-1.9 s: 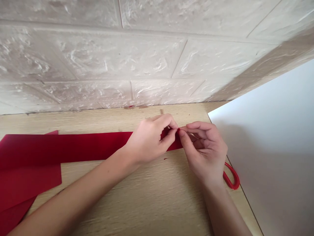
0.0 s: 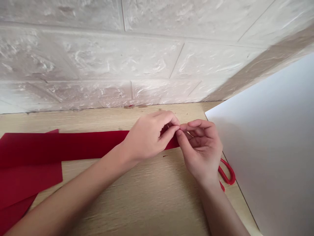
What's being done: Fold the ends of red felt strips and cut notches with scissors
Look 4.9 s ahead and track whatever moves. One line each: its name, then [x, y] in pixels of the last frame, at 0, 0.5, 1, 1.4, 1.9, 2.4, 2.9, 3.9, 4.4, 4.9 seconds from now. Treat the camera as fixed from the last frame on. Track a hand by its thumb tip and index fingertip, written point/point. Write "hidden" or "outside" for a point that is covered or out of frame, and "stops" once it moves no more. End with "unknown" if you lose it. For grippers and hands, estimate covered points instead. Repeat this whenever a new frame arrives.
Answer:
long red felt strip: [94, 145] [92, 146] [93, 145] [93, 146] [93, 145] [91, 145] [87, 147] [89, 143] [91, 142] [87, 143]
left hand: [175, 127]/[177, 130] [173, 125]/[175, 128] [171, 126]/[177, 128] [174, 127]/[177, 129] [167, 114]/[169, 119] [162, 115]/[166, 118] [163, 114]/[166, 113] [162, 154]/[157, 127] [167, 161]/[160, 129] [162, 159]/[160, 129]
right hand: [177, 130]/[188, 126] [176, 130]/[188, 125] [178, 129]/[190, 126] [176, 131]/[187, 127] [172, 129]/[172, 129] [170, 134]/[171, 138] [168, 135]/[170, 140] [169, 134]/[171, 140] [169, 136]/[175, 130] [155, 141]/[157, 129]

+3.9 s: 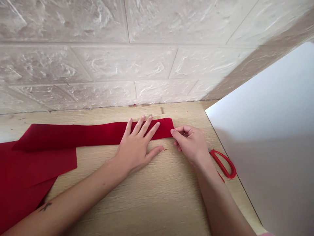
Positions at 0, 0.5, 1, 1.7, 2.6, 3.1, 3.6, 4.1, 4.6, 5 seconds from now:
long red felt strip: [101, 134] [101, 135] [99, 135] [101, 133] [103, 132] [102, 132] [99, 133] [99, 133] [108, 133] [107, 133]
left hand: [163, 147]/[159, 123] [168, 153]/[162, 125] [164, 151]/[162, 125] [163, 148]/[162, 124] [160, 144]/[162, 125] [160, 145]/[161, 125] [156, 146]/[158, 124] [151, 142]/[149, 119] [98, 125]/[95, 110] [78, 124]/[80, 110]
right hand: [170, 129]/[172, 135] [170, 131]/[176, 126] [156, 133]/[159, 123] [160, 141]/[163, 128] [163, 136]/[167, 123] [159, 143]/[167, 123] [140, 132]/[149, 114] [146, 129]/[155, 114] stops

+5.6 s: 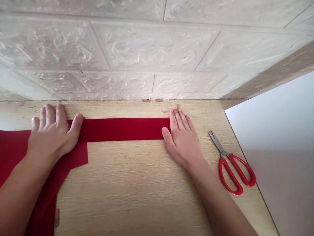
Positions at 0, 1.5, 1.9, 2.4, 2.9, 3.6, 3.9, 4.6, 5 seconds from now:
long red felt strip: [118, 129] [115, 130] [114, 128] [114, 129] [113, 129] [119, 126] [121, 125] [125, 124] [126, 125]
left hand: [79, 112]/[59, 105] [84, 119]/[85, 101] [180, 123]/[177, 120] [180, 125]/[181, 119] [183, 119]/[176, 118] [192, 120]/[191, 118] [195, 120]/[197, 121] [197, 120]/[201, 124] [199, 121]/[202, 125]
right hand: [162, 126]/[170, 110] [230, 118]/[208, 112] [193, 128]/[192, 133] [191, 127]/[193, 128] [188, 132]/[194, 129] [204, 122]/[201, 121] [203, 123]/[200, 121] [208, 124]/[202, 123] [208, 123]/[201, 122]

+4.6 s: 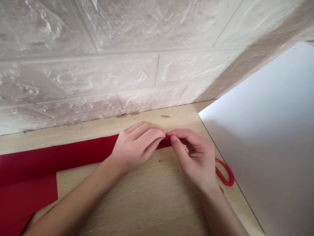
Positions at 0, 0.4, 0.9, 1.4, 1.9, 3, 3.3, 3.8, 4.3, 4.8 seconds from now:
left hand: [160, 135]/[163, 138] [162, 135]/[165, 139] [162, 136]/[164, 141] [162, 138]/[164, 143] [162, 138]/[163, 142] [163, 140]/[168, 143] [165, 143]/[168, 147] [164, 143]/[167, 147] [166, 141]/[168, 142] [164, 140]/[168, 141]
right hand: [171, 137]/[165, 136] [170, 135]/[165, 135] [171, 139]/[171, 129] [171, 139]/[171, 127] [170, 138]/[174, 130] [171, 137]/[179, 130] stops

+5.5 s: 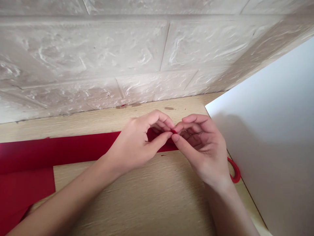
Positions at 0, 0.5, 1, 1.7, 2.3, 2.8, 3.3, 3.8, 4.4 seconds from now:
long red felt strip: [86, 148] [86, 147] [87, 148] [88, 150] [90, 167] [87, 157] [89, 142] stops
left hand: [170, 133]/[173, 131] [168, 129]/[172, 127] [170, 132]/[171, 136] [174, 132]/[172, 134] [185, 129]/[154, 139] [157, 132]/[147, 136] [194, 166]/[188, 133] [184, 168]/[173, 130] [181, 169]/[169, 130]
right hand: [173, 135]/[184, 123] [174, 133]/[184, 123] [174, 132]/[183, 124] [175, 132]/[185, 129] [182, 121]/[207, 120] [181, 116]/[211, 121] [173, 117]/[192, 117] [176, 119]/[192, 117] [174, 119]/[178, 125]

